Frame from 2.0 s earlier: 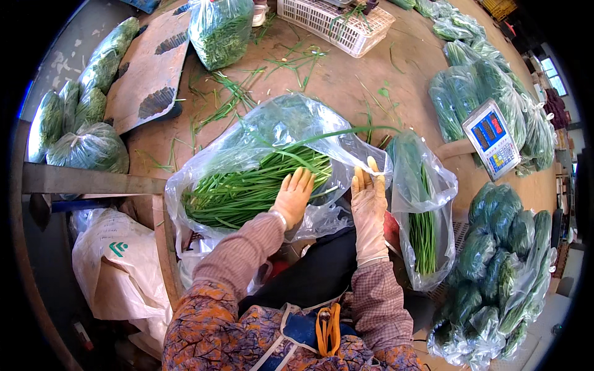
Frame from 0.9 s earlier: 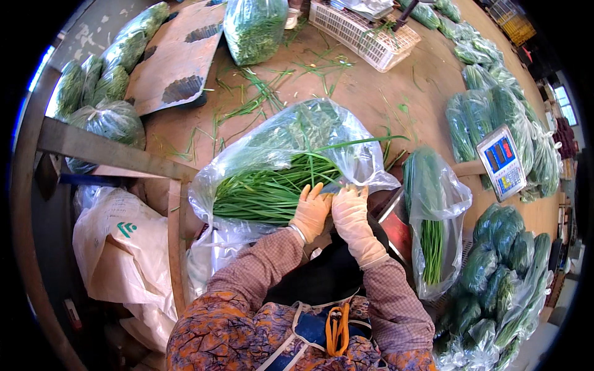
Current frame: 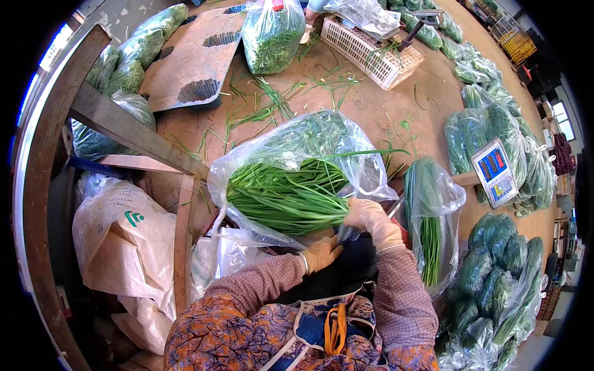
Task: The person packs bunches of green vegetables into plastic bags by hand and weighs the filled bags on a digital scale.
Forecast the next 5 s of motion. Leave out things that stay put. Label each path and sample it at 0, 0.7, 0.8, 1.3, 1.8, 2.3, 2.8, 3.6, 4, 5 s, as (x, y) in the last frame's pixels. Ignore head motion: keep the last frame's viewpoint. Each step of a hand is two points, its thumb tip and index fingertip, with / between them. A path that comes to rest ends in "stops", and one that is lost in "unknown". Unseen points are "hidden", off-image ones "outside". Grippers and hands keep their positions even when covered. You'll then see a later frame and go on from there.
large clear plastic bag of loose chives: (299, 176) (299, 177) (300, 177) (304, 190) (347, 199) stops
bunch of green chives: (292, 202) (293, 198) (289, 204) (438, 170) (416, 227) (407, 232) (407, 228) (401, 222) stops
left hand: (339, 249)/(339, 236) (342, 250)/(344, 243) (340, 249)/(340, 241) (351, 253)/(354, 228) (398, 268)/(399, 267) (386, 257)/(390, 265) (384, 252)/(388, 261) (382, 251)/(383, 257) (384, 255)/(382, 258) (385, 258)/(383, 255)
right hand: (346, 218)/(349, 207) (339, 214)/(347, 205) (334, 227)/(340, 216) (450, 222)/(460, 205) (374, 280)/(398, 266) (388, 275)/(392, 268) (391, 268)/(393, 258) (408, 235)/(409, 238) (408, 230)/(412, 231) (357, 280)/(358, 281)

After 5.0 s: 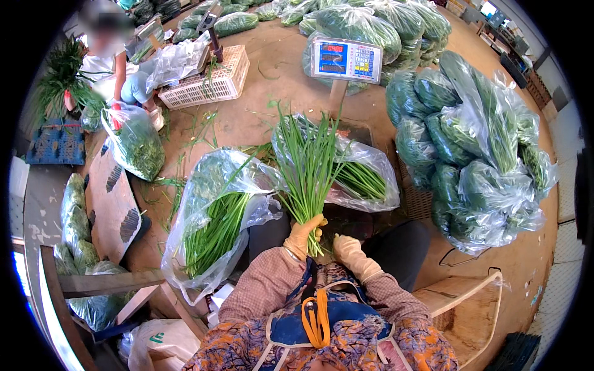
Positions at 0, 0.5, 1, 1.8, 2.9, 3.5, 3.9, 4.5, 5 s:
bunch of green chives: (307, 176) (374, 175) (279, 151) (339, 160) hidden hidden hidden hidden hidden
clear plastic bag with a portion of chives: (351, 173) (351, 173) (338, 157) (337, 155) (363, 177) (346, 193) (338, 195) (334, 189) (329, 174)
left hand: (319, 216)/(321, 214) (348, 224)/(348, 199) (264, 144)/(271, 140) (285, 148)/(264, 125) (352, 100)/(350, 83) (324, 167)/(334, 167) (360, 183)/(364, 190) (340, 156)/(345, 146) (398, 181)/(406, 169)
right hand: (336, 247)/(341, 246) (357, 196)/(354, 187) (329, 170)/(328, 155) (374, 177)/(390, 152) (438, 183)/(422, 163) (406, 182)/(399, 188) (368, 191)/(360, 190) (362, 196)/(380, 167) (354, 188)/(351, 177)

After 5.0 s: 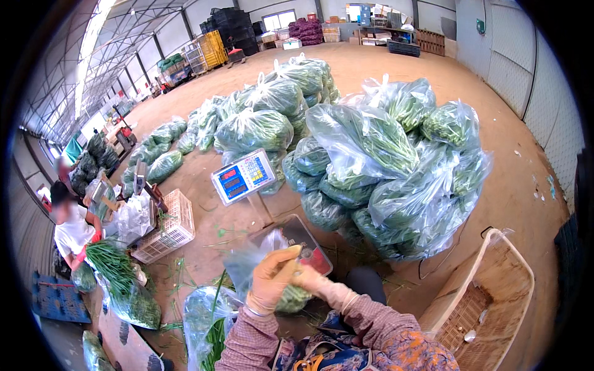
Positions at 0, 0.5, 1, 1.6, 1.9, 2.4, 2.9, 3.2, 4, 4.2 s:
clear plastic bag with a portion of chives: (271, 276) (363, 97) (387, 120) stops
thin clear plastic bag: hidden hidden hidden hidden outside outside outside outside (218, 357) (249, 332)
left hand: (292, 267)/(294, 255) (298, 293)/(297, 279) (272, 318)/(272, 312) (232, 333)/(244, 331) outside outside outside outside outside/(212, 366) (231, 346)/(224, 339)
right hand: (288, 279)/(284, 271) (416, 126)/(407, 107) (364, 193)/(350, 174) (297, 305)/(293, 298) (294, 314)/(290, 308) (317, 304)/(314, 297) (307, 316)/(306, 309) (272, 295)/(269, 298) (311, 268)/(295, 273) (285, 291)/(272, 301)

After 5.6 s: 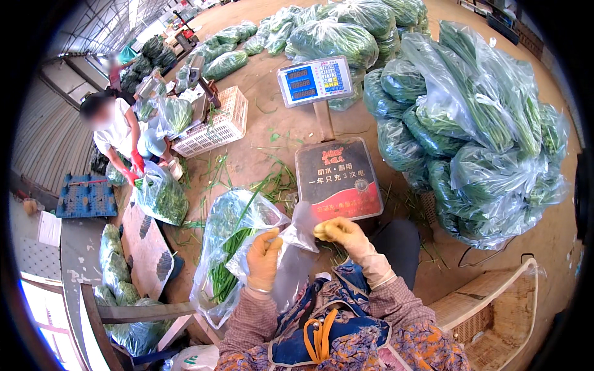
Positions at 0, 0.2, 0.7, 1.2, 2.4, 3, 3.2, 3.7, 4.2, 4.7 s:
thin clear plastic bag: (288, 252) (295, 266) (293, 255) (299, 248) (290, 255) (293, 257) (297, 254) (327, 237) (318, 220) (311, 197)
left hand: (280, 241)/(276, 233) (283, 238)/(283, 232) (279, 241)/(272, 229) (289, 242)/(282, 233) (327, 237)/(323, 225) (332, 242)/(331, 232) (331, 241)/(329, 239) (306, 236)/(308, 231) (297, 241)/(291, 228) (301, 210)/(263, 179)
right hand: (326, 232)/(320, 232) (312, 269)/(306, 236) (311, 263)/(306, 242) (318, 236)/(315, 236) (342, 216)/(340, 226) (325, 232)/(324, 228) (330, 225)/(328, 225) (330, 224)/(332, 221) (353, 194)/(350, 190) (365, 169)/(368, 149)

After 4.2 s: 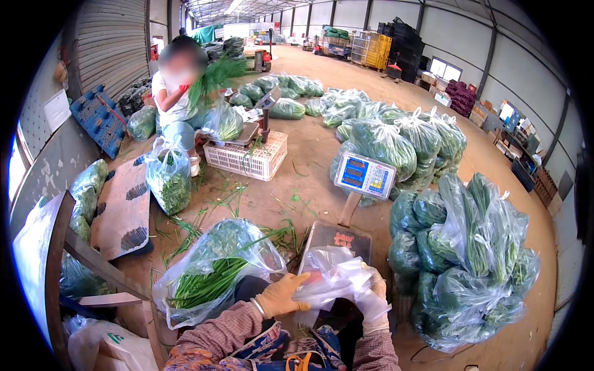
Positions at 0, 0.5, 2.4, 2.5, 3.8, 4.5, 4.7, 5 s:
large clear plastic bag of loose chives: (217, 271) (217, 271) (222, 253) (222, 254) (227, 267) (227, 267) (226, 267) (222, 281)
thin clear plastic bag: (336, 280) (345, 261) (325, 259) stops
bunch of green chives: hidden hidden (229, 297) (232, 297) (241, 308) (235, 299) (236, 281) (238, 241)
left hand: (304, 290)/(303, 278) (317, 267)/(305, 228) (258, 290)/(259, 284) (258, 293)/(260, 285) (261, 315)/(260, 299) (260, 306)/(250, 284) (253, 305)/(239, 288) (261, 314)/(259, 315)
right hand: (362, 273)/(360, 269) (386, 257)/(394, 244) (273, 220)/(274, 217) (274, 220)/(274, 218) (261, 288)/(270, 282) (261, 275)/(264, 277) (262, 267)/(254, 262) (257, 256)/(258, 246)

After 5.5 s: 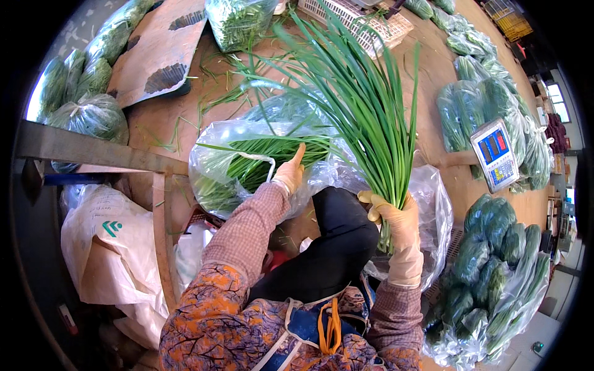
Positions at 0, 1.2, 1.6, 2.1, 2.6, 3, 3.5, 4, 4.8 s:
large clear plastic bag of loose chives: (265, 158) (247, 168) (247, 168) (247, 168) (296, 151) (275, 153) (263, 160) (271, 156) (272, 156)
thin clear plastic bag: (422, 223) (422, 223) (412, 223) (410, 209) (405, 198) stops
bunch of green chives: (371, 130) (342, 158) (374, 152) (361, 176) (426, 197) stops
left hand: (301, 167)/(299, 150) (352, 196)/(357, 181) (396, 184)/(401, 155) (406, 143)/(406, 141) (332, 153)/(328, 147) (288, 224)/(284, 220) (194, 208)/(196, 213) (265, 173)/(265, 174) (251, 172)/(248, 177)
right hand: (372, 200)/(373, 188) (382, 225)/(397, 201) (412, 243)/(432, 223) (400, 229)/(408, 220) (413, 236)/(419, 228) (298, 214)/(296, 195) (292, 212)/(310, 195) (295, 213)/(302, 209) (296, 215)/(302, 210)

